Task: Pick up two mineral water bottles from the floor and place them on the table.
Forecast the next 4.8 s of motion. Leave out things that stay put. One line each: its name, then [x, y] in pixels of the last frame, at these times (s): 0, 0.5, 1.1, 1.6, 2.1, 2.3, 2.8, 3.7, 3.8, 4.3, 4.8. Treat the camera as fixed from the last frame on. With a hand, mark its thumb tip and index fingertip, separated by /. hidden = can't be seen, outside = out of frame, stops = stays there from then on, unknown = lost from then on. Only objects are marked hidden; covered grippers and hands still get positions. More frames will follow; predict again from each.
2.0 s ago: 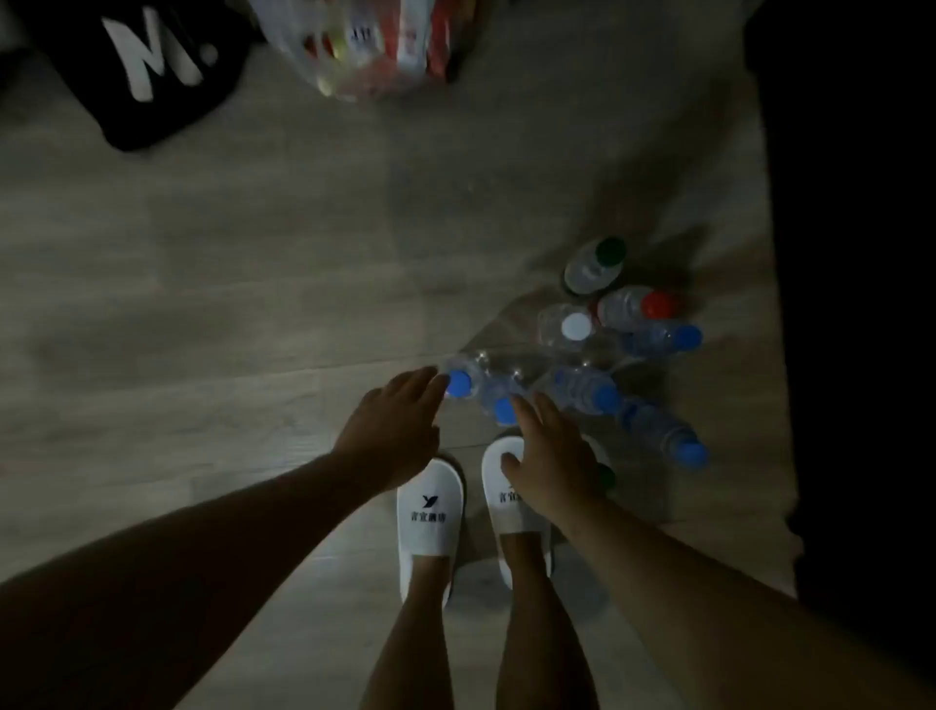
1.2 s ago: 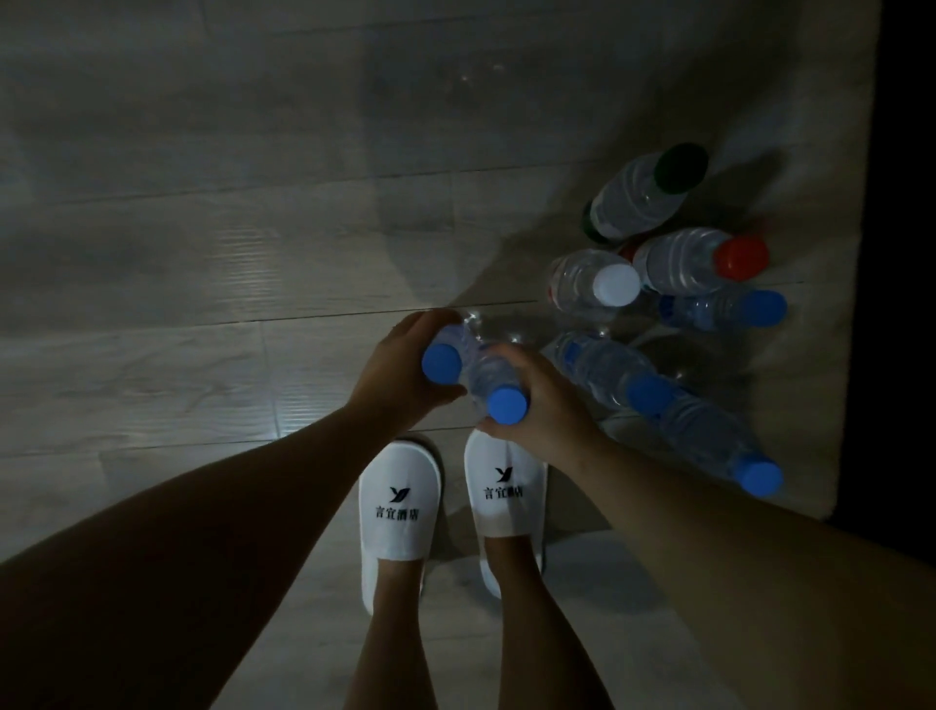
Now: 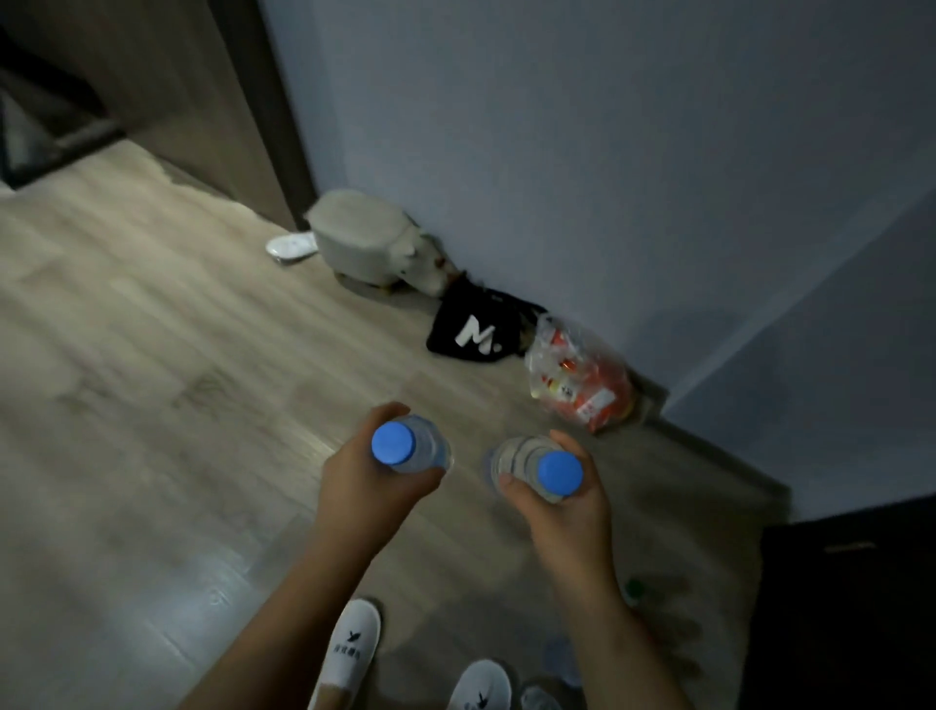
blue-capped water bottle: [412, 445] outside outside outside outside outside outside outside outside outside outside
blue-capped water bottle: [532, 468] [215, 331] outside outside outside outside outside outside outside outside outside
left hand: [442, 468]/[412, 407] [46, 345]/outside outside outside outside outside outside outside outside outside outside
right hand: [498, 478]/[539, 429] [188, 341]/[239, 294] outside outside outside outside outside outside outside outside outside

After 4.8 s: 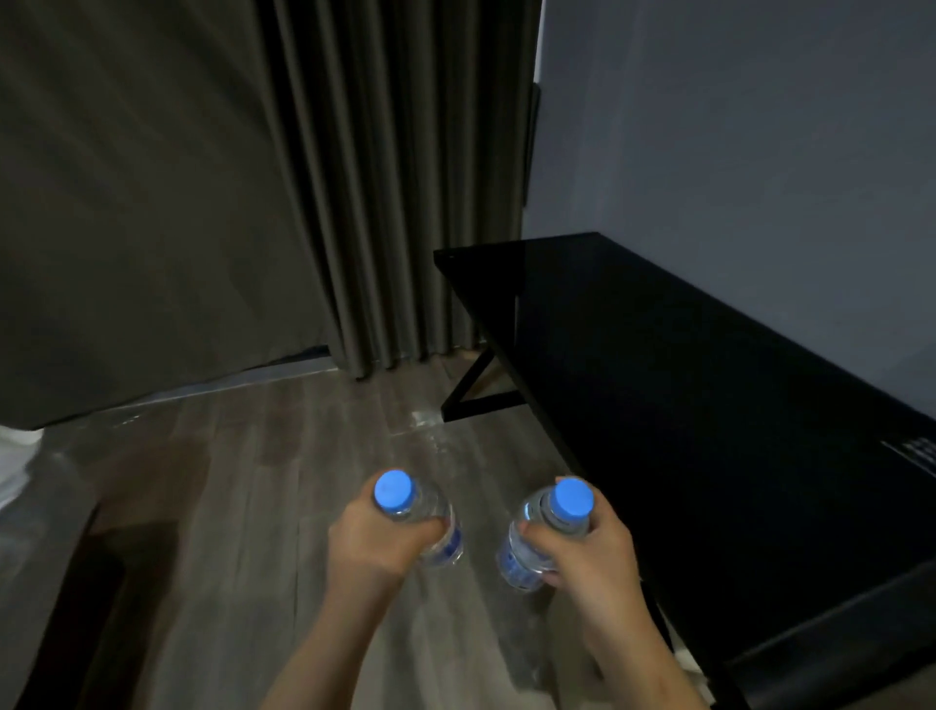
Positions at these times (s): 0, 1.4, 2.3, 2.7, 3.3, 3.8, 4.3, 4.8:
blue-capped water bottle: [423, 518] [482, 230] [586, 224] [611, 219] [618, 220] [620, 218] [620, 218] hidden
blue-capped water bottle: [541, 534] [518, 231] [604, 220] [625, 222] [631, 223] [631, 223] [631, 223] hidden
left hand: [445, 516]/[420, 477] [488, 217]/[482, 198] [590, 206]/[591, 201] [613, 200]/[618, 195] [625, 198]/[625, 188] [600, 202]/[607, 191] [616, 252]/[634, 250] [623, 378]/[651, 388]
right hand: [516, 525]/[534, 492] [506, 214]/[519, 201] [589, 193]/[606, 200] [615, 199]/[628, 196] [620, 193]/[642, 202] [615, 205]/[638, 208] [616, 251]/[645, 248] [611, 381]/[645, 397]

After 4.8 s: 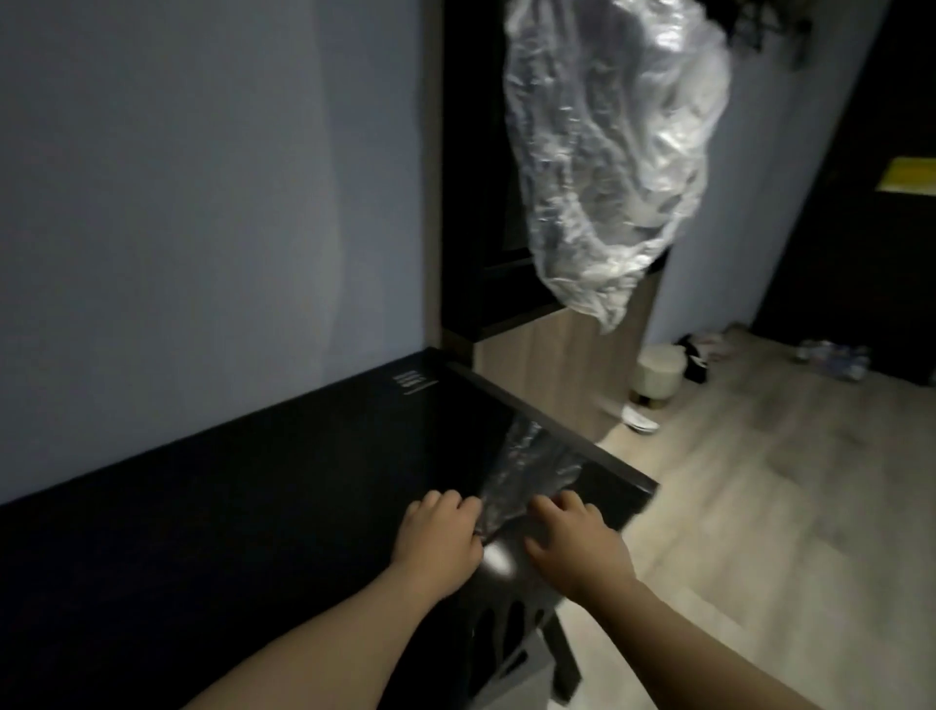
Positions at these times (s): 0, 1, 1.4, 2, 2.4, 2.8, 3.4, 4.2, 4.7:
left hand: [481, 525]/[479, 499] [853, 400]/[853, 392] outside outside outside outside outside [935, 269]/[933, 270] [931, 273]/[921, 278]
right hand: [519, 527]/[524, 494] [901, 421]/[909, 419] outside outside outside outside outside outside outside

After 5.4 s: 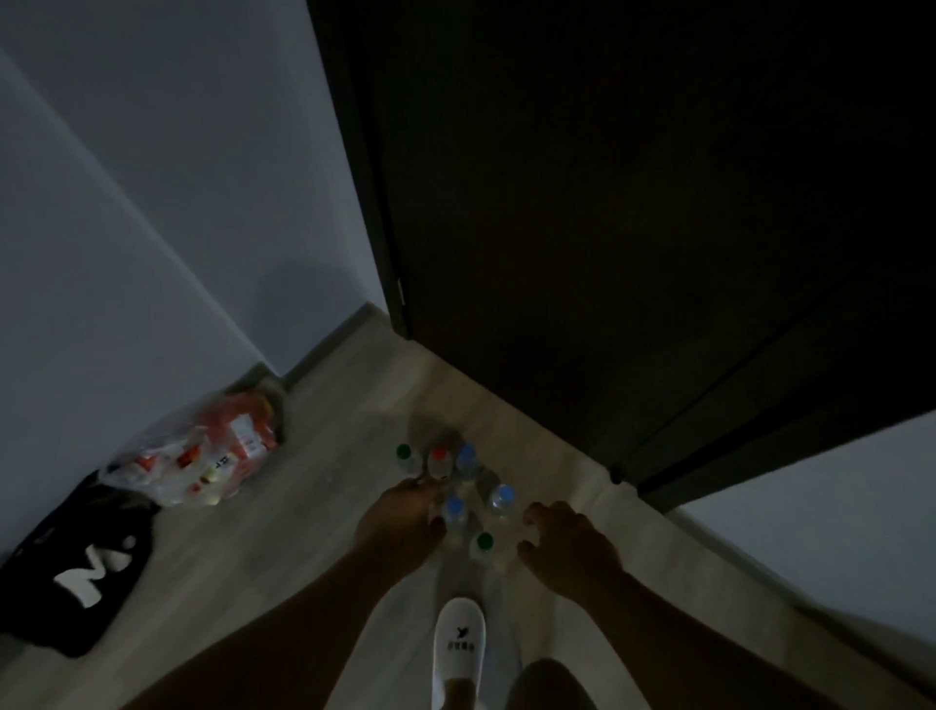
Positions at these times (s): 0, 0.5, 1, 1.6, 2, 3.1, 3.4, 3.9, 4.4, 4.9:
blue-capped water bottle: [455, 512] [455, 512] [455, 512] [455, 512] [459, 507] [427, 531] [402, 542] [312, 680] outside hidden
blue-capped water bottle: [502, 502] [502, 502] [502, 502] [502, 502] [496, 497] [484, 483] [456, 486] [366, 545] outside hidden
left hand: [441, 511]/[442, 486] [454, 476]/[448, 466] [469, 496]/[460, 488] [467, 506]/[456, 483] [471, 514]/[461, 492] [434, 533]/[418, 512] [416, 539]/[378, 527] [315, 686]/outside outside unknown
right hand: [512, 537]/[520, 506] [523, 468]/[521, 460] [527, 487]/[526, 483] [505, 502]/[495, 481] [497, 507]/[485, 491] [492, 494]/[475, 484] [466, 492]/[443, 479] [361, 558]/[352, 549] outside unknown

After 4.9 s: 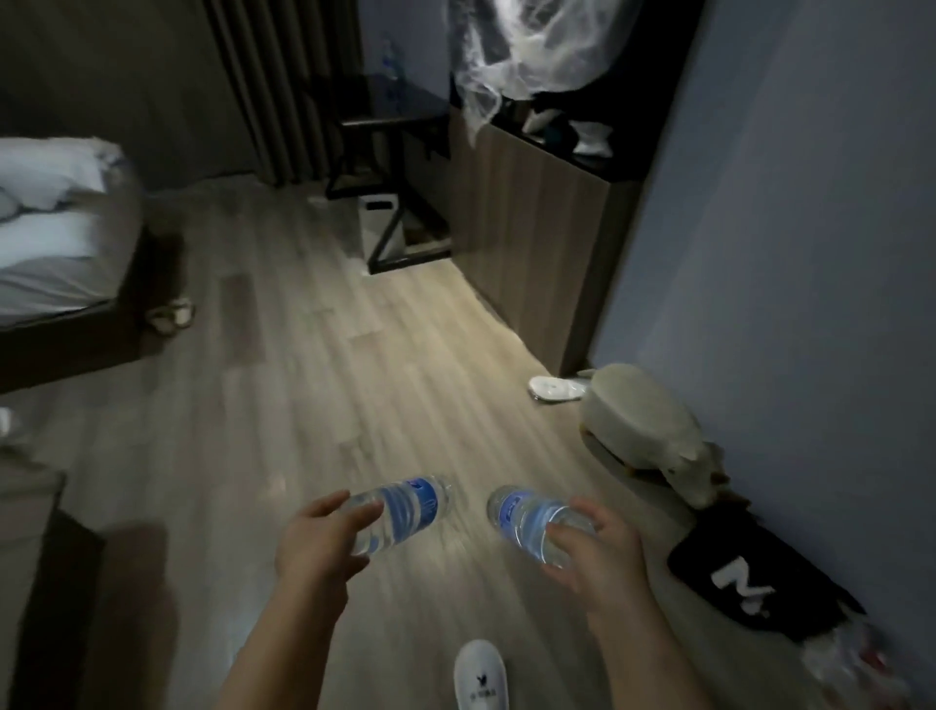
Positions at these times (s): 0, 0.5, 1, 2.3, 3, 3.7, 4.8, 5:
blue-capped water bottle: [395, 514] [314, 320] [209, 226] [206, 106] [204, 91] [246, 66] [293, 35] [308, 36]
blue-capped water bottle: [540, 527] [407, 320] [293, 228] [249, 117] [239, 102] [278, 75] [315, 46] [329, 45]
left hand: [379, 503]/[352, 491] [303, 333]/[283, 333] [214, 240]/[197, 239] [209, 118]/[200, 115] [209, 104]/[204, 102] [250, 77]/[245, 74] [297, 41]/[293, 37] [314, 42]/[311, 37]
right hand: [548, 531]/[555, 501] [417, 317]/[417, 300] [298, 222]/[300, 211] [252, 110]/[257, 103] [242, 98]/[246, 92] [282, 71]/[285, 65] [319, 40]/[323, 37] [332, 40]/[336, 37]

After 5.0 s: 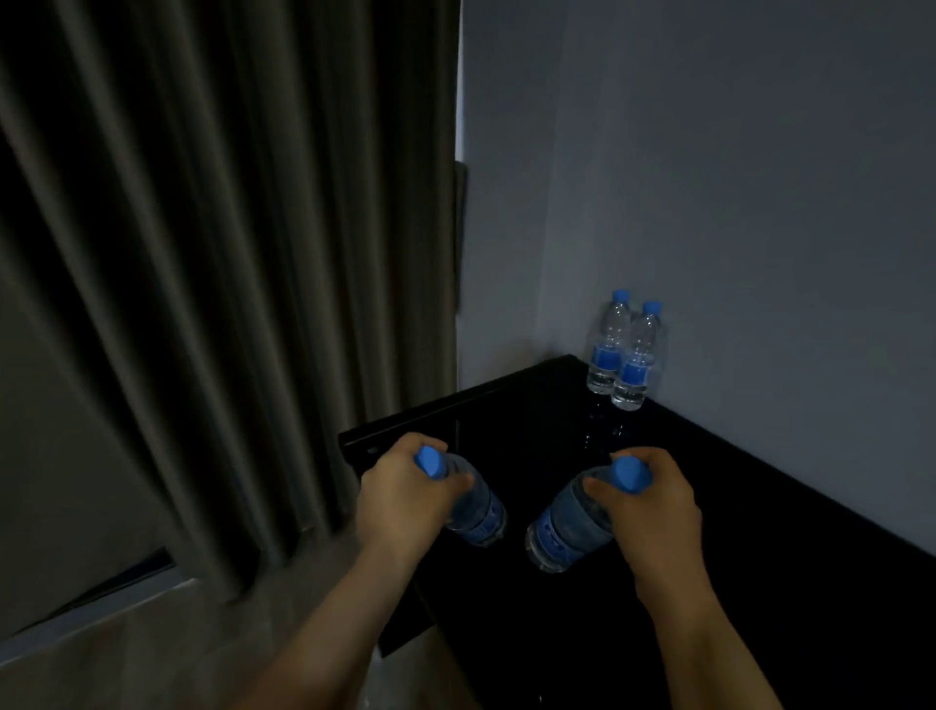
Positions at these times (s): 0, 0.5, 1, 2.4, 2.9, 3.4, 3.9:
blue-capped water bottle: [465, 498] [507, 438] [508, 437] [635, 397] [674, 367] stops
blue-capped water bottle: [581, 517] [592, 461] [580, 456] [680, 408] [715, 381] [720, 377] [725, 385]
left hand: [467, 474]/[447, 452] [532, 422]/[513, 385] [535, 453]/[502, 410] [646, 438]/[618, 410] [681, 406]/[653, 388] [688, 403]/[655, 381] [690, 407]/[651, 382]
right hand: [587, 472]/[607, 456] [595, 433]/[611, 417] [560, 442]/[599, 427] [645, 434]/[682, 422] [681, 414]/[710, 401] [683, 409]/[720, 398] [676, 402]/[715, 411]

